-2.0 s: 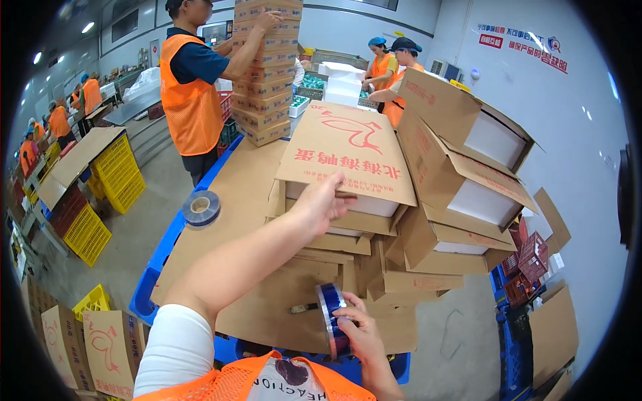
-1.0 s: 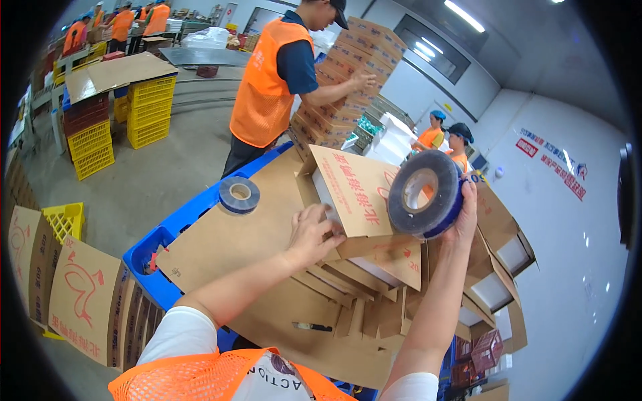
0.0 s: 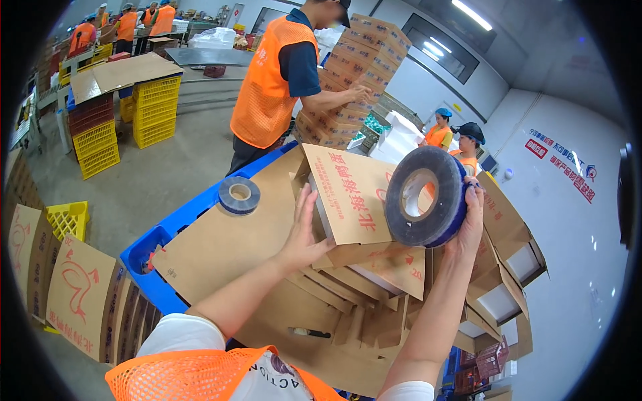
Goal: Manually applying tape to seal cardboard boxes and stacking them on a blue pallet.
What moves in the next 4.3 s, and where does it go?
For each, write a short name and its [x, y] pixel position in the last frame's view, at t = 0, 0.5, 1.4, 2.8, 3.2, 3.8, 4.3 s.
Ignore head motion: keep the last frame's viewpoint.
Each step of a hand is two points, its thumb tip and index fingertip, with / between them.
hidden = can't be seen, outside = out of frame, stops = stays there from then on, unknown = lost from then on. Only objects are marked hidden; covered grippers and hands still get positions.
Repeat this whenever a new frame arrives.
cardboard box with red duck print: [356, 203] [355, 202] [358, 196] [255, 326] [259, 332] [263, 330] [267, 331]
large blue-printed tape roll: [424, 196] [426, 197] [467, 225] [348, 376] [331, 388] stops
left hand: [337, 238]/[312, 189] [321, 191]/[301, 192] [286, 157]/[301, 167] [206, 301]/[219, 301] [230, 276]/[233, 269] [214, 314]/[210, 324] [223, 298]/[218, 297]
right hand: [470, 188]/[466, 178] [470, 187]/[465, 178] [482, 216]/[483, 207] [376, 388]/[381, 382] [345, 389]/[348, 385] [348, 384]/[352, 379] [346, 385]/[349, 380]

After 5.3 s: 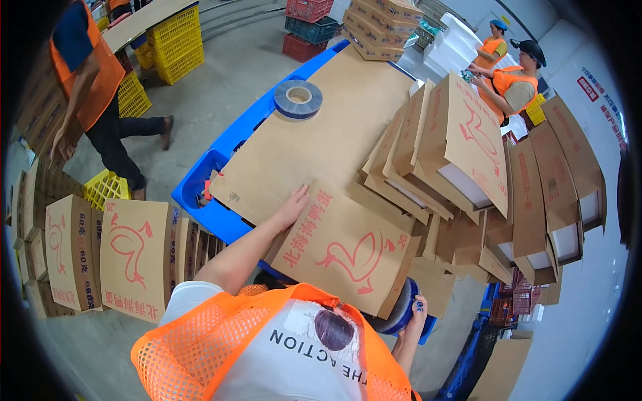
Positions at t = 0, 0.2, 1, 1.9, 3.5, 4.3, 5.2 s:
cardboard box with red duck print: [346, 246] [342, 247] [346, 249] [332, 214] [327, 227] [330, 232] [328, 237]
large blue-printed tape roll: [397, 306] [397, 306] [401, 301] [403, 288] [459, 296] [485, 303] [468, 314]
left hand: [308, 196]/[307, 183] [303, 189]/[309, 181] [309, 227]/[308, 214] [285, 215]/[294, 222] [267, 219]/[271, 198] [271, 216]/[311, 170] [296, 222]/[328, 187]
right hand: [412, 304]/[415, 297] [413, 304]/[416, 298] [415, 298]/[416, 290] [430, 315]/[422, 290] [507, 341]/[507, 325] [532, 342]/[530, 322] [513, 355]/[513, 338]

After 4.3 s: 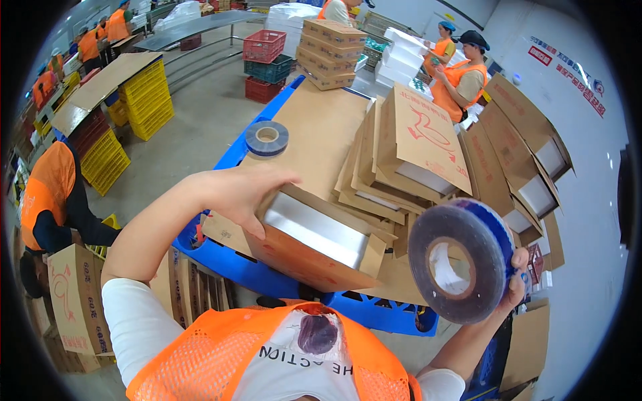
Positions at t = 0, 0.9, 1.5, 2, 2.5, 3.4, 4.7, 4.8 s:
cardboard box with red duck print: [313, 241] [312, 247] [324, 258] [334, 255] [331, 250] [325, 241] stops
large blue-printed tape roll: [459, 261] [446, 273] [424, 274] [467, 278] [410, 232] [367, 201] [393, 211] [396, 206]
left hand: [262, 233]/[287, 191] [283, 236]/[304, 204] [309, 256]/[337, 236] [314, 268]/[347, 233] [335, 259]/[351, 210] [351, 166]/[335, 160] [295, 169]/[299, 182] [295, 170]/[300, 184]
right hand: [519, 279]/[511, 265] [503, 296]/[498, 283] [487, 290]/[467, 282] [515, 296]/[511, 283] [463, 226]/[451, 216] [357, 163]/[340, 155] [446, 221]/[414, 175] [442, 216]/[414, 169]

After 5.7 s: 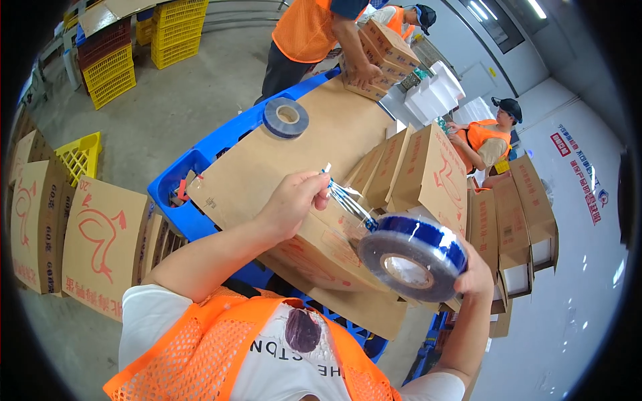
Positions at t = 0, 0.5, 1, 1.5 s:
large blue-printed tape roll: [411, 258] [395, 244] [405, 252] [403, 252]
left hand: [325, 176]/[325, 191] [264, 171]/[263, 187] [279, 191]/[276, 204] [302, 220]/[307, 187]
right hand: [457, 293]/[431, 232] [453, 279]/[422, 227] [455, 252]/[430, 223] [454, 273]/[426, 226]

